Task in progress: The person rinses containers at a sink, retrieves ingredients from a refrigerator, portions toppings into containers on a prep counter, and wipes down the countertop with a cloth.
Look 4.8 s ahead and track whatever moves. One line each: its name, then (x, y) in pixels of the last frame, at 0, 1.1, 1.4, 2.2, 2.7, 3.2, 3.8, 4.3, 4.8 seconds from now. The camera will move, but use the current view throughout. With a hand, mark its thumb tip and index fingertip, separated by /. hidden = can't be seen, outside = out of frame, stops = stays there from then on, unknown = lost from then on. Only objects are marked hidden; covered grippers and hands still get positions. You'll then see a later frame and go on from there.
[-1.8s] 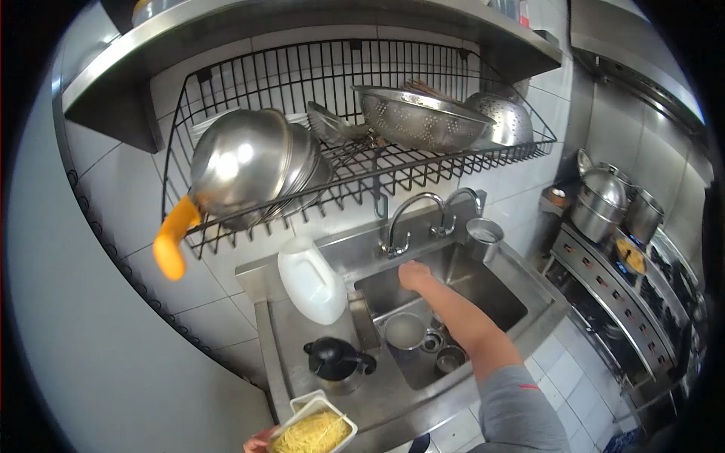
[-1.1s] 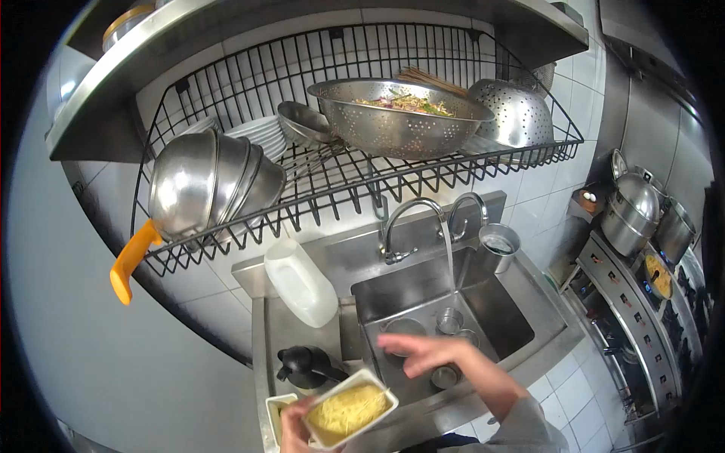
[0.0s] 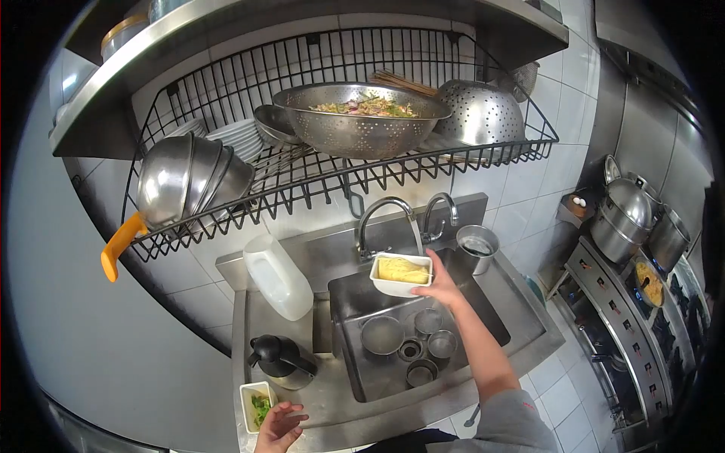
white rectangular tub of shredded ginger: (402, 274) (413, 255) (412, 254) (422, 265) (421, 268) (353, 355) (333, 393) (323, 393) (325, 391)
left hand: (303, 432)/(291, 404) (296, 434)/(287, 412) (295, 435)/(286, 412) (295, 437)/(286, 415) (296, 432)/(287, 406) (301, 347)/(315, 341) (271, 416)/(267, 402) (278, 420)/(233, 409) (265, 424)/(224, 407)
right hand: (413, 292)/(429, 250) (419, 276)/(437, 240) (416, 275)/(436, 242) (425, 284)/(445, 253) (423, 289)/(445, 257) (367, 382)/(376, 332) (350, 409)/(344, 368) (346, 397)/(346, 391) (332, 390)/(335, 387)

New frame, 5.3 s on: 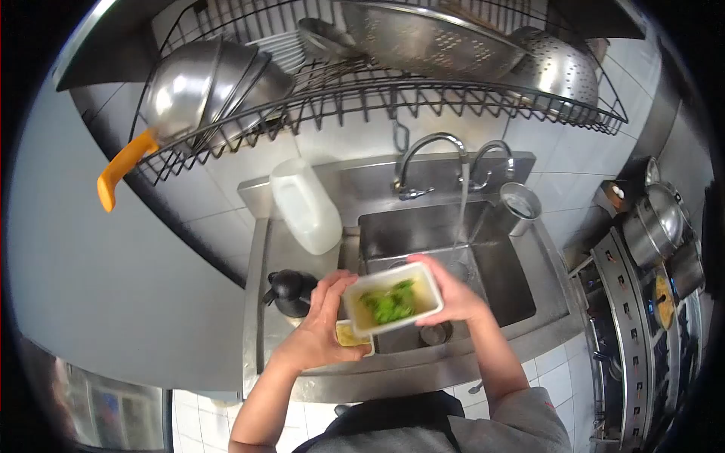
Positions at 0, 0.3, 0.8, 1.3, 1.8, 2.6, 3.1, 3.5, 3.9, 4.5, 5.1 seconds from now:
white rectangular tub of shredded ginger: (353, 336) (353, 336) (353, 336) (353, 336) (353, 336) (353, 336) (342, 335) (403, 315) (467, 228) (449, 264) (226, 423)
white rectangular tub of leafy herbs: (392, 299) (464, 217) (463, 219) (466, 234) (460, 225) (326, 364) (315, 372) (297, 376) (296, 374) (293, 392) outside
left hand: (363, 356)/(354, 281) (360, 361)/(351, 302) (318, 384)/(301, 348) (326, 385)/(311, 349) (325, 387)/(308, 350) (328, 397)/(290, 345) (314, 407)/(268, 361) (304, 406)/(252, 366) (302, 404)/(249, 366) (309, 423)/(249, 396) outside
right hand: (419, 323)/(411, 257) (466, 240)/(491, 208) (465, 240)/(488, 213) (467, 250)/(491, 227) (462, 247)/(486, 218) (381, 370)/(367, 299) (359, 357)/(353, 315) (415, 335)/(424, 294) (468, 250)/(492, 222) (460, 287)/(473, 245) (245, 449)/(218, 399)

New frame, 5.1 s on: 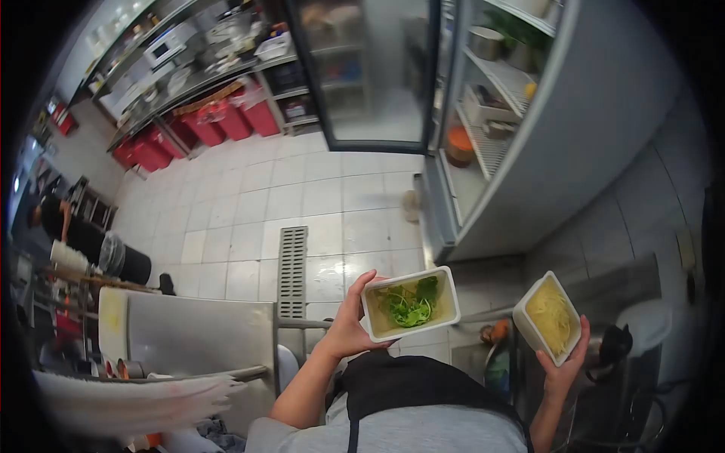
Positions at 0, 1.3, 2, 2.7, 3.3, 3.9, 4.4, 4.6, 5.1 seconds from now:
white rectangular tub of shredded ginger: (549, 318) (263, 111) (228, 84) (215, 66) (200, 58) (205, 57) (207, 57) (208, 57) (213, 54)
white rectangular tub of leafy herbs: (410, 304) (179, 189) (164, 145) (170, 95) (178, 76) (193, 70) (203, 62) stops
left hand: (397, 346)/(375, 271) (191, 195)/(161, 206) (172, 148)/(150, 156) (173, 97)/(160, 101) (178, 79)/(170, 78) (194, 71)/(186, 72) (201, 64)/(198, 65) stops
right hand: (540, 355)/(583, 316) (268, 120)/(278, 96) (232, 90)/(238, 74) (217, 69)/(223, 58) (200, 62)/(206, 51) (204, 61)/(211, 52) (205, 63)/(212, 55) (205, 64)/(212, 57) (210, 59)/(215, 57)

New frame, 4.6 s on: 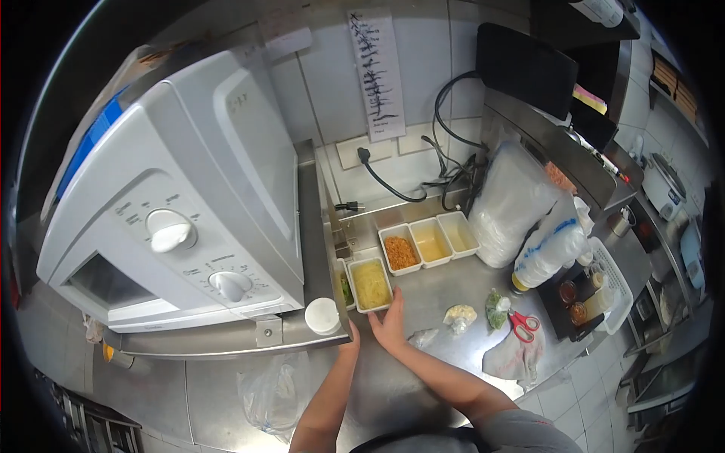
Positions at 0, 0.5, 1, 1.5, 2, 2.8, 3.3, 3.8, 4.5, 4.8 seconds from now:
white rectangular tub of shredded ginger: (370, 284) (366, 263) stops
left hand: (346, 308)/(330, 302) (342, 296)/(318, 290) (504, 372)/(507, 364) unknown
right hand: (369, 314)/(397, 287) (386, 294)/(402, 283) (520, 376)/(520, 374) unknown

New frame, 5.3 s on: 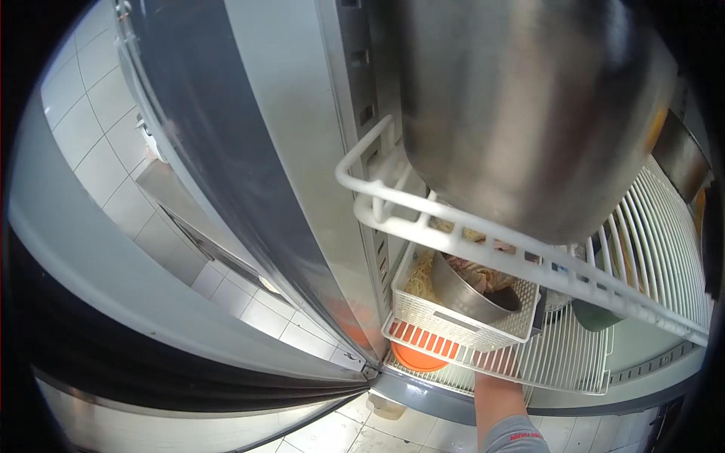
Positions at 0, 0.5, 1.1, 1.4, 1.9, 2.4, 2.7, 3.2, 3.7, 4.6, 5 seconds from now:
glass refrigerator door: hidden (176, 430) (177, 426) (178, 424) (178, 422) (159, 282) (103, 290) (103, 290) (103, 290) hidden hidden
translucent round plastic jar: hidden hidden hidden hidden hidden (469, 415) outside hidden hidden hidden hidden
round olive-gold jar lid: hidden hidden hidden hidden hidden (493, 403) outside hidden hidden hidden hidden
right hand: (468, 309)/(473, 294) (470, 320)/(476, 304) (473, 318)/(477, 302) (477, 317)/(481, 301) (492, 329)/(501, 313) (487, 437)/(510, 422) outside unknown

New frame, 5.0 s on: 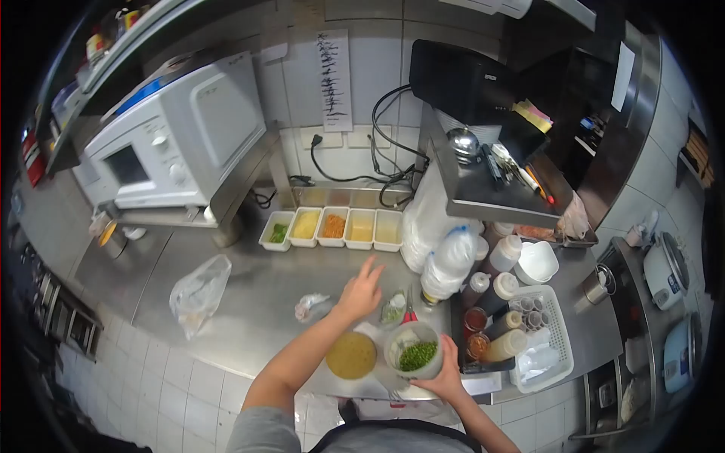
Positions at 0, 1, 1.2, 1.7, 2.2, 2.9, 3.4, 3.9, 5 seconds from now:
translucent round plastic jar: (413, 351) (390, 275) (364, 254) (357, 255) (353, 265) (376, 254) (362, 239) (358, 228) (358, 238)
white rectangular tub for scallions: (389, 230) (355, 287) (352, 294) (355, 293) (353, 299) stops
left hand: (378, 291)/(381, 267) (337, 297)/(329, 289) (332, 303)/(335, 286) (339, 301)/(337, 250) (338, 307)/(337, 254) (327, 245)/(340, 245) (334, 231)/(364, 228) (323, 221)/(356, 217) (326, 228)/(356, 229)
right hand: (412, 383)/(443, 335) (400, 288)/(418, 255) (370, 277)/(384, 229) (369, 287)/(363, 239) (366, 298)/(354, 254) (387, 266)/(402, 238) (361, 246)/(367, 230) (351, 219)/(352, 208) (339, 242)/(340, 237)

